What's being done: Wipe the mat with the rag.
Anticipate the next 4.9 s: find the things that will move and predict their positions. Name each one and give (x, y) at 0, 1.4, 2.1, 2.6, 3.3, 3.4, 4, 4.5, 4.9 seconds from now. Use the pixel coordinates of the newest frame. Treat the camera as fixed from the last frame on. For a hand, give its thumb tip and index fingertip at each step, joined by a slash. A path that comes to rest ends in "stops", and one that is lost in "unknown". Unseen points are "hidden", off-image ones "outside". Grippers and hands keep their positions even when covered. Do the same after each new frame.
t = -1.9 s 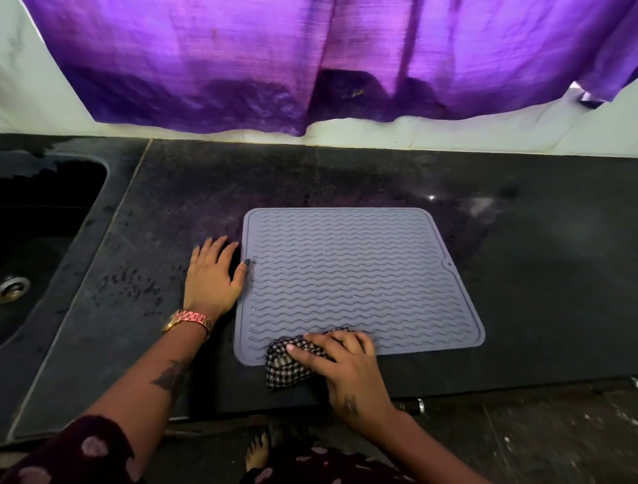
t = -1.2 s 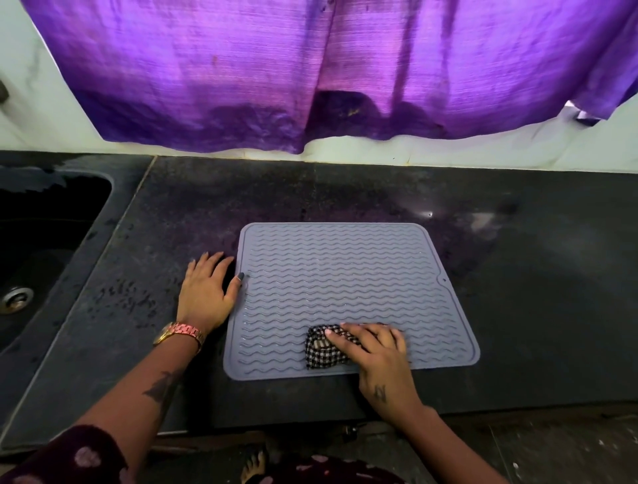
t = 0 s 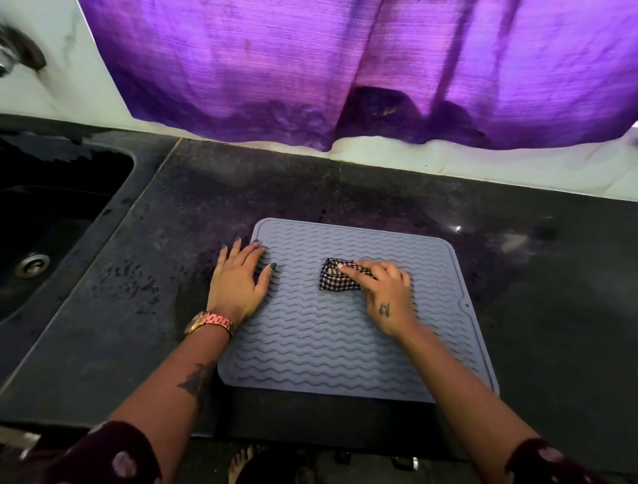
black and white checkered rag: (345, 275) (379, 230) (376, 271) (377, 299) (373, 335) (375, 341) (380, 383) (402, 390) (408, 368)
right hand: (368, 282)/(342, 261) (405, 236)/(382, 216) (401, 282)/(378, 255) (404, 312)/(380, 282) (397, 350)/(368, 320) (399, 358)/(373, 326) (408, 404)/(378, 373) (439, 417)/(404, 382) (443, 398)/(410, 363)

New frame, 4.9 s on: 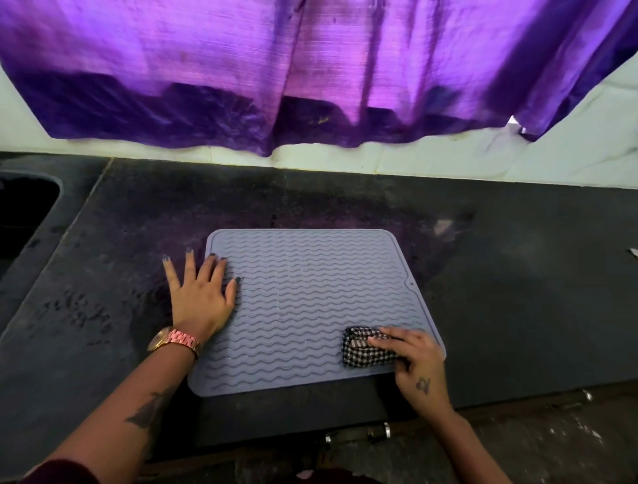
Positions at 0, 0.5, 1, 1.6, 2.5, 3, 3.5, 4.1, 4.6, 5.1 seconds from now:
black and white checkered rag: (369, 346) (362, 309) (356, 274) (351, 256) (348, 240) (354, 236) (373, 231) (369, 256) (374, 273) (387, 297)
left hand: (234, 276)/(221, 256) (273, 270)/(256, 248) stops
right hand: (402, 366)/(370, 341) (392, 316)/(365, 297) (385, 279)/(357, 263) (380, 268)/(348, 247) (372, 244)/(345, 227) (380, 239)/(351, 224) (396, 240)/(375, 221) (390, 272)/(373, 248) (392, 289)/(376, 264) (409, 317)/(394, 287)

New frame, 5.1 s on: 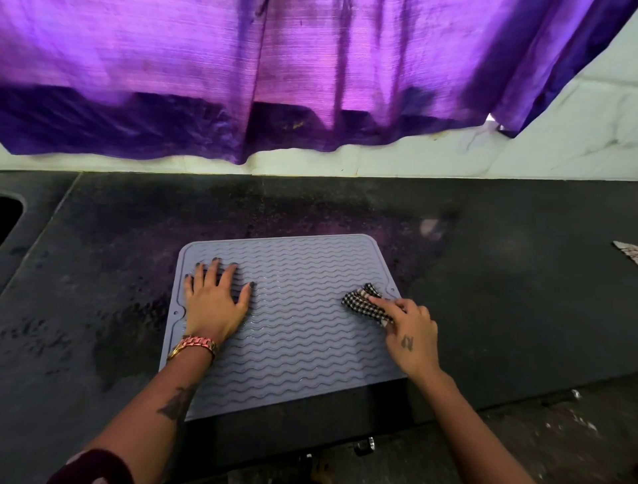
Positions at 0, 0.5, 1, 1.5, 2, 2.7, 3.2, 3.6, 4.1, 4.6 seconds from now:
black and white checkered rag: (367, 304) (369, 331) (350, 342) (322, 351) (276, 373) (222, 388) (192, 403) (176, 400) (184, 341) (190, 320)
left hand: (249, 282)/(231, 263) (248, 282)/(231, 263) (249, 285)/(230, 266) (222, 302)/(208, 280) (177, 313)/(164, 300) (161, 325)/(166, 303) (161, 320)/(167, 304) (154, 322)/(165, 308) (154, 323)/(165, 306) (151, 318)/(157, 300)
right hand: (390, 324)/(373, 294) (388, 365)/(374, 326) (364, 371)/(353, 334) (342, 373)/(326, 339) (303, 394)/(279, 367) (253, 403)/(224, 382) (223, 408)/(188, 396) (204, 398)/(165, 390) (210, 352)/(171, 338) (218, 332)/(168, 322)

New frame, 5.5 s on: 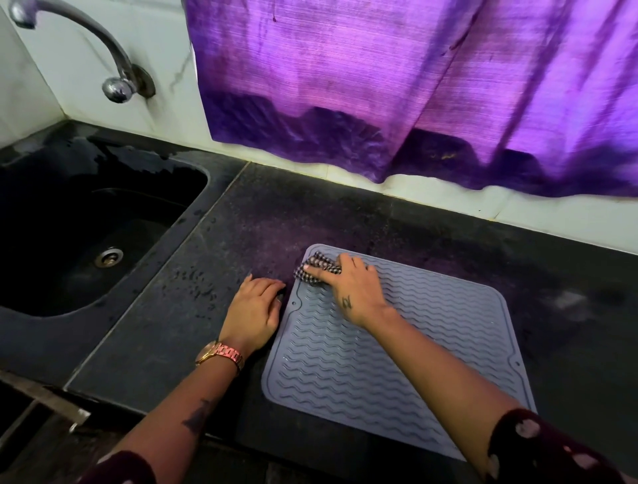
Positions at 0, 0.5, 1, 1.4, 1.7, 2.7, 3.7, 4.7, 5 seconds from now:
black and white checkered rag: (318, 268) (322, 255) (328, 239) (326, 246) (330, 248) (374, 285) (323, 252) (480, 291) (498, 297)
left hand: (277, 299)/(282, 287) (279, 297)/(282, 287) (280, 296)/(282, 288) (280, 296)/(282, 288) (281, 296)/(283, 288) (283, 298)/(282, 290) (283, 299)/(282, 291) (290, 303)/(281, 291) (292, 303)/(284, 280)
right hand: (336, 286)/(307, 259) (339, 274)/(312, 248) (350, 255)/(323, 229) (348, 252)/(319, 233) (352, 262)/(322, 243) (371, 281)/(381, 276) (313, 267)/(318, 242) (479, 301)/(479, 282) (494, 306)/(500, 291)

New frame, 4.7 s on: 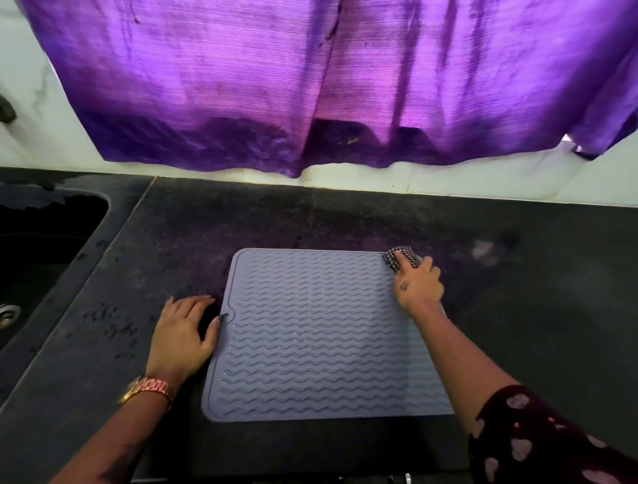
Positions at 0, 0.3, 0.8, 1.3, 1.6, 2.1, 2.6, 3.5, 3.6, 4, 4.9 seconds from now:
black and white checkered rag: (402, 259) (417, 261) (234, 300) (303, 291) (374, 292) (435, 302) (228, 336) (415, 328) (433, 331) (414, 332) (291, 356)
left hand: (220, 316)/(212, 306) (222, 316)/(213, 294) (219, 316)/(210, 294) (220, 315)/(211, 296) (221, 317)/(211, 297) (218, 318)/(209, 298) (204, 316)/(209, 297) (220, 323)/(209, 299) (220, 322)/(209, 299) (215, 320)/(210, 300) (212, 318)/(208, 301)
right hand: (402, 269)/(400, 251) (415, 270)/(419, 256) (231, 316)/(231, 286) (303, 304)/(305, 280) (372, 305)/(376, 282) (431, 312)/(440, 295) (227, 353)/(229, 322) (413, 347)/(419, 321) (431, 348)/(438, 323) (411, 342)/(425, 324) (287, 378)/(294, 345)

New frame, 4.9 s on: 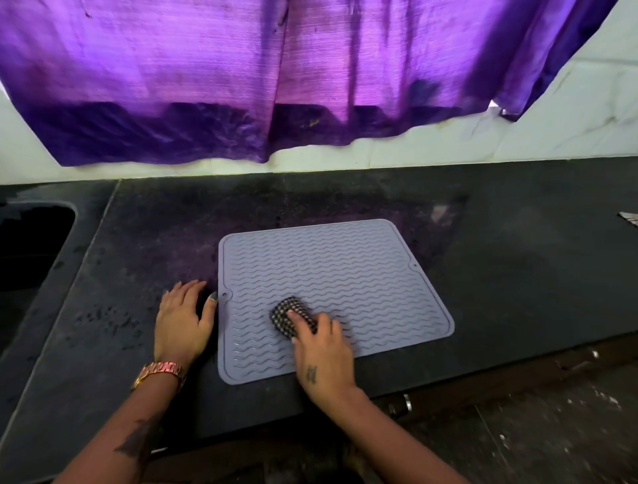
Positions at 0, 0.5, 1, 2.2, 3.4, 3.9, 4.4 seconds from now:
black and white checkered rag: (293, 317) (406, 297) (444, 291) (338, 293) (247, 327) (246, 299) (244, 278)
right hand: (293, 336)/(294, 307) (405, 314)/(409, 291) (443, 307)/(450, 287) (344, 275)/(320, 277) (276, 332)/(244, 331) (274, 297)/(244, 296) (272, 268)/(242, 271)

